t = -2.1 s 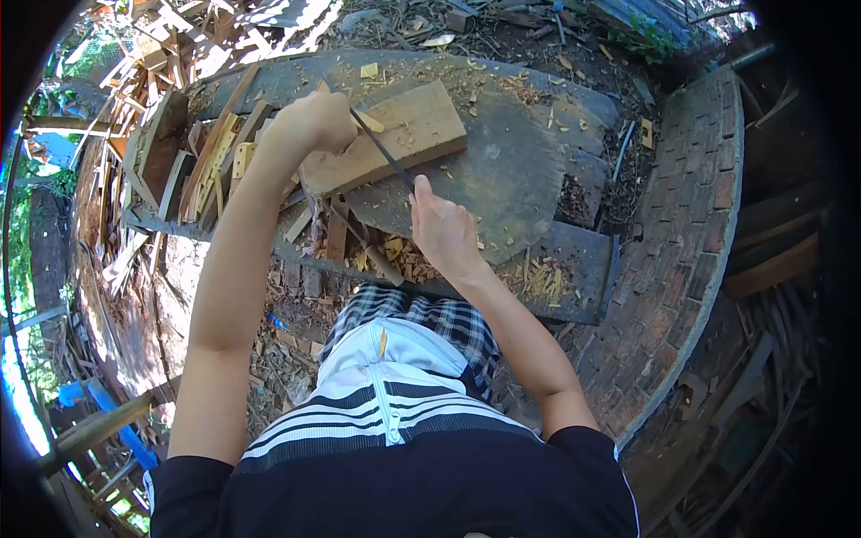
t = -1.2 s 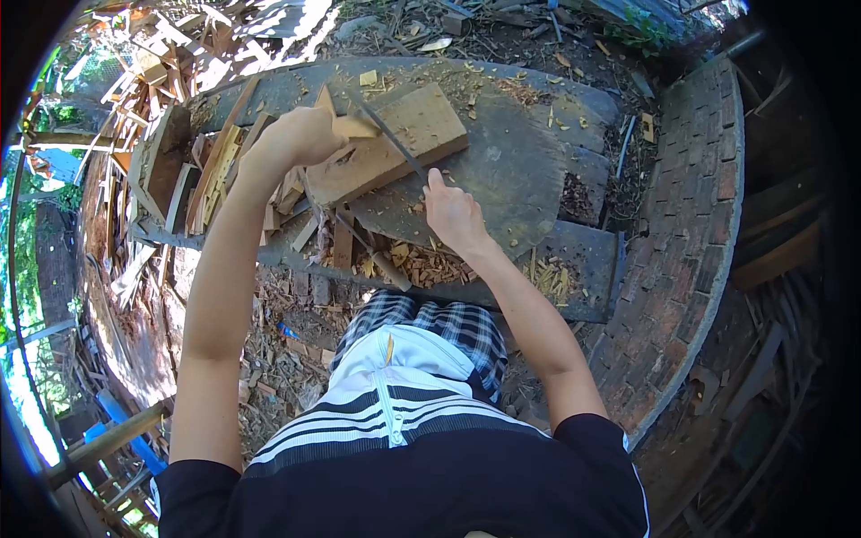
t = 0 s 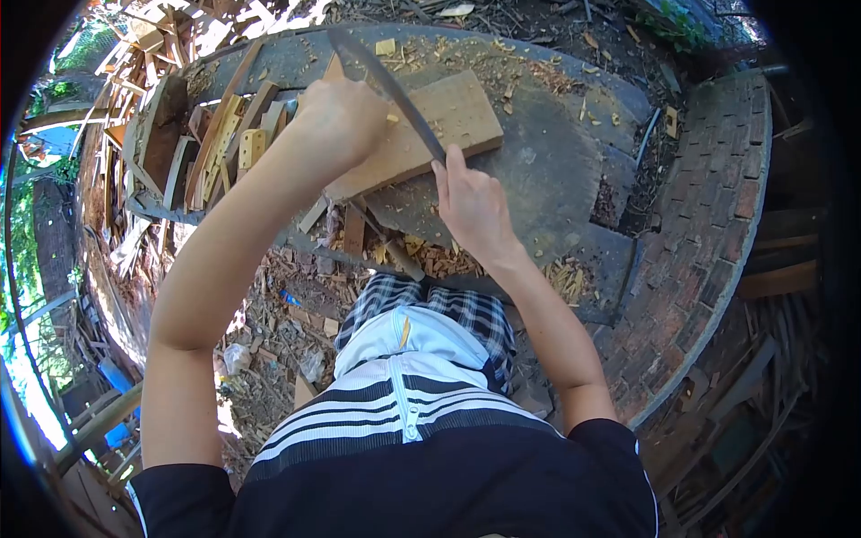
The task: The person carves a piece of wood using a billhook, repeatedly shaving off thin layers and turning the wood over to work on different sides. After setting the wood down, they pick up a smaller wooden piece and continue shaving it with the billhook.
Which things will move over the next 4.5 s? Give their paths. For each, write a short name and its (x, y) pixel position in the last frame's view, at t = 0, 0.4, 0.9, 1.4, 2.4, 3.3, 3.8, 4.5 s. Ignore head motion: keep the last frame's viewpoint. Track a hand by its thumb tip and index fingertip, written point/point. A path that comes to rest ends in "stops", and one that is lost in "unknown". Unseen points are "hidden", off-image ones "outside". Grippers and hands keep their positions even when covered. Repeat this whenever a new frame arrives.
long dark billhook: (400, 97) (404, 96) (402, 113) (405, 124) (404, 122) (395, 118) (394, 103) (398, 109)
pale paddle-shaped wood piece: (390, 118) (390, 120) (389, 120) (383, 123) (381, 127) (375, 126) stops
left hand: (345, 132)/(348, 130) (345, 131)/(345, 131) (343, 137)/(343, 136) (344, 143)/(341, 144) (341, 148)/(341, 150) (328, 142)/(330, 143) (331, 143)/(333, 145) (325, 145)/(325, 146)
right hand: (437, 169)/(453, 170) (443, 172)/(457, 171) (444, 180)/(455, 176) (449, 176)/(460, 173) (456, 190)/(463, 186) (439, 178)/(451, 171) (439, 181)/(452, 175) (440, 182)/(454, 179)

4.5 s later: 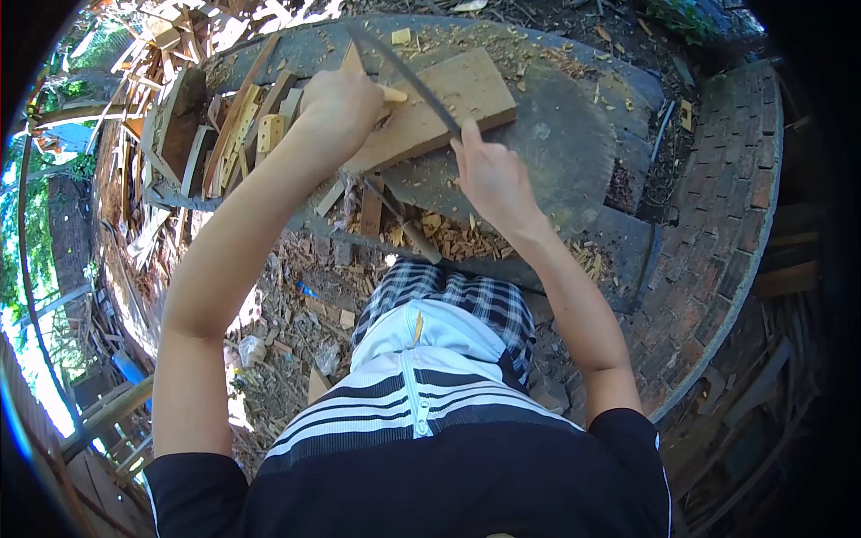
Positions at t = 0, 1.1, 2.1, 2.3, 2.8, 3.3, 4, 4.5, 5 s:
long dark billhook: (413, 81) (416, 99) (412, 94) (408, 103) (406, 109) (421, 111) (393, 109) (398, 94) (409, 104)
pale paddle-shaped wood piece: (390, 94) (389, 94) (386, 94) (382, 94) (380, 96) (380, 100) (364, 102) (373, 95) (373, 94)
left hand: (342, 113)/(342, 115) (344, 103)/(346, 104) (345, 112)/(345, 115) (345, 112)/(344, 114) (345, 115)/(343, 118) (337, 108)/(336, 110) (324, 133)/(325, 136) (330, 122)/(334, 118) (319, 140)/(330, 122)
right hand: (455, 150)/(469, 148) (457, 153)/(466, 145) (458, 149)/(469, 146) (457, 159)/(461, 149) (452, 160)/(464, 158) (460, 153)/(472, 151) (452, 164)/(459, 151) (440, 156)/(449, 144) (446, 156)/(457, 146)

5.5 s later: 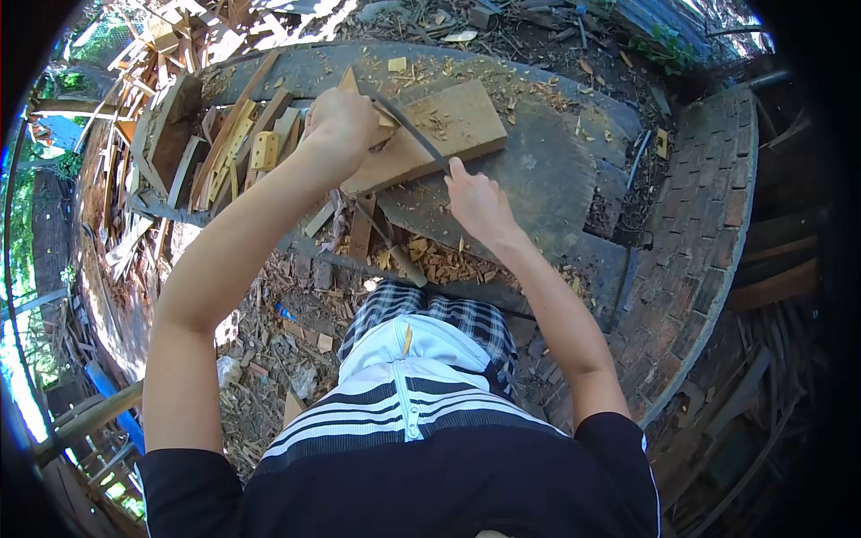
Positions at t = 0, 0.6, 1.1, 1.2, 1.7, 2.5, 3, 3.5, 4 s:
long dark billhook: (413, 130) (406, 101) (402, 123) (400, 133) (398, 134) (416, 126) (414, 124) (412, 115) (408, 103)
left hand: (330, 146)/(338, 139) (331, 142)/(337, 140) (333, 139)/(339, 136) (330, 141)/(335, 141) (331, 140)/(333, 141) (335, 125)/(335, 128) (339, 121)/(339, 124) (340, 122)/(341, 124) (342, 128)/(340, 129)

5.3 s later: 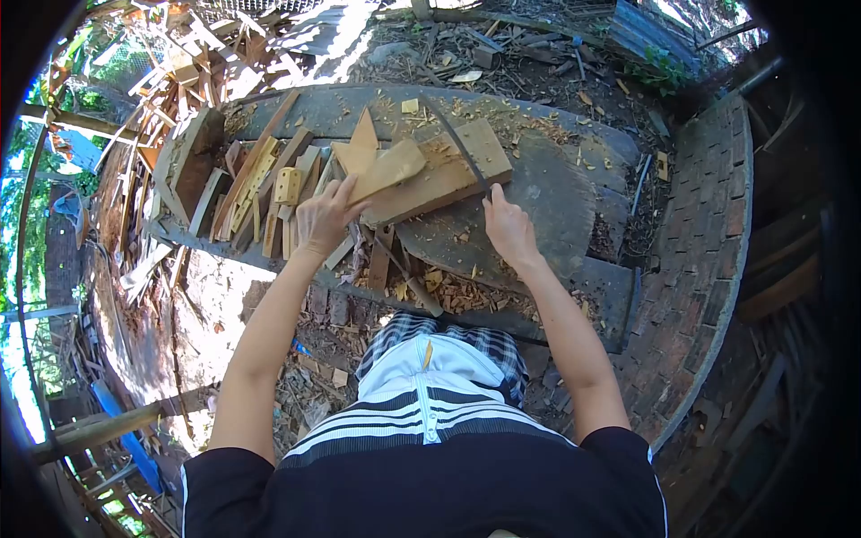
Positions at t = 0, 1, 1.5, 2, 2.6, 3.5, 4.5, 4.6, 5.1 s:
long dark billhook: (459, 144) (456, 139) (462, 137) (462, 141) (462, 147) (461, 147) (428, 143) (435, 156) (427, 112)
pale paddle-shaped wood piece: (387, 169) (387, 179) (361, 181) (418, 189) (407, 184) (383, 183) (412, 146) stops
left hand: (363, 201)/(353, 175) (363, 165)/(365, 158) (335, 200)/(335, 193) (389, 207)/(387, 222) (411, 207)/(424, 230) (370, 197)/(372, 186) (399, 148)/(388, 142) (394, 147)/(391, 144) (393, 146)/(394, 138)
right hand: (486, 203)/(495, 196) (485, 200)/(494, 199) (484, 200)/(494, 198) (485, 198)/(495, 195) (483, 200)/(492, 198) (481, 199)/(493, 197) (457, 187)/(468, 183) (456, 194)/(467, 190) (454, 186)/(467, 185)

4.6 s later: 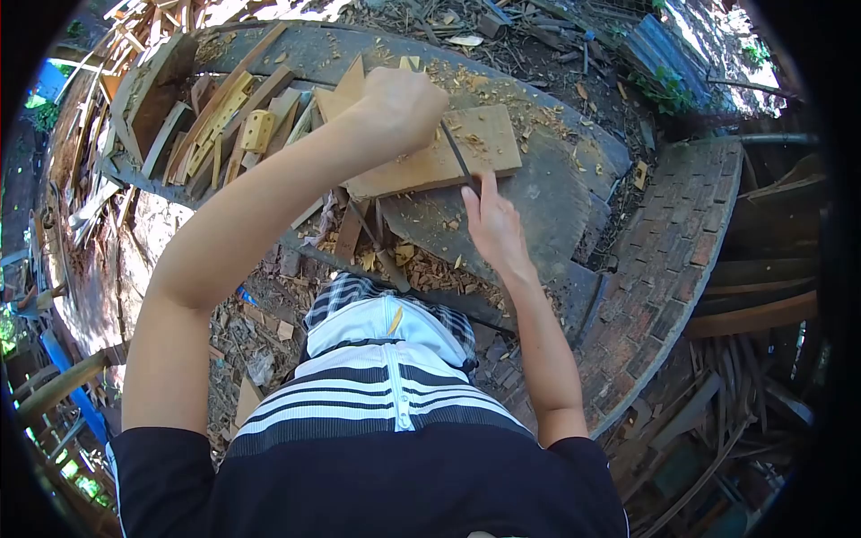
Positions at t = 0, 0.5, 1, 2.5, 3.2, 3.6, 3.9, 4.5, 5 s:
long dark billhook: (451, 140) (461, 92) (454, 145) (452, 129) (450, 118) (444, 98) (458, 117) (447, 84) (447, 132)
left hand: (414, 124)/(408, 118) (412, 122)/(412, 111) (422, 118)/(420, 109) (416, 136)/(394, 124) (420, 135)/(396, 117) (424, 136)/(396, 118) (413, 142)/(391, 124) (390, 132)/(401, 124) (395, 133)/(401, 128)
right hand: (467, 188)/(476, 184) (471, 184)/(483, 183) (465, 186)/(475, 184) (480, 191)/(489, 185) (480, 169)/(485, 154) (481, 172)/(487, 168) (487, 178)/(493, 175) (492, 175)/(492, 165) (478, 174)/(486, 168)

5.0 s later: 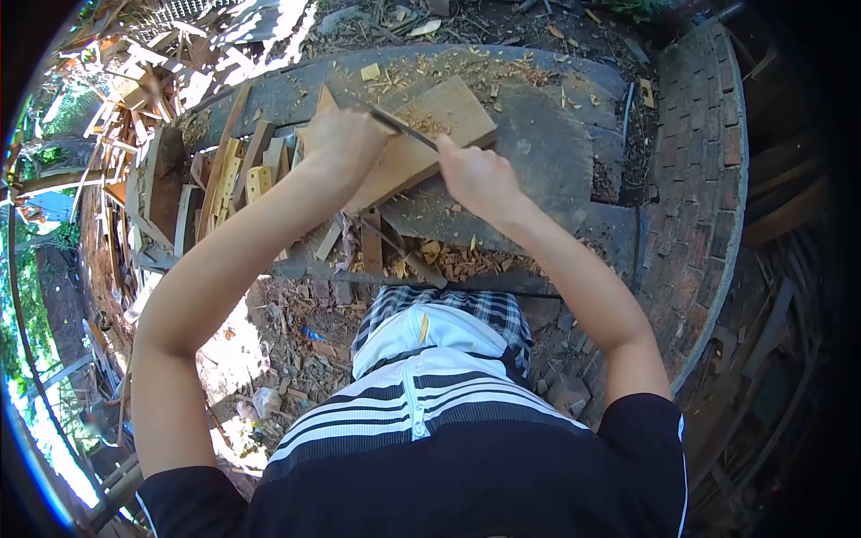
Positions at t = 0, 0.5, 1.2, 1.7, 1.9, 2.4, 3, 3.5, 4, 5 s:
long dark billhook: (397, 125) (400, 122) (397, 77) (389, 69) (404, 121) (405, 121) (388, 75) (380, 72) (407, 121) (411, 115)
pale paddle-shaped wood piece: (383, 128) (381, 126) (391, 126) (405, 124) (401, 126) (399, 128) (397, 129) (396, 129) (398, 129) (403, 123)
left hand: (347, 147)/(351, 141) (349, 146)/(347, 141) (347, 142)/(349, 135) (359, 141)/(364, 139) (359, 141)/(361, 135) (360, 142)/(363, 137) (360, 147)/(361, 144) (357, 146)/(359, 143) (368, 144)/(366, 141) (364, 139)/(368, 136)
right hand: (444, 152)/(451, 143) (454, 151)/(456, 144) (454, 133)/(461, 123) (452, 135)/(460, 126) (456, 159)/(462, 153) (457, 162)/(465, 158) (453, 145)/(461, 139) (443, 132)/(453, 127) (455, 161)/(466, 159) (460, 163)/(467, 156)

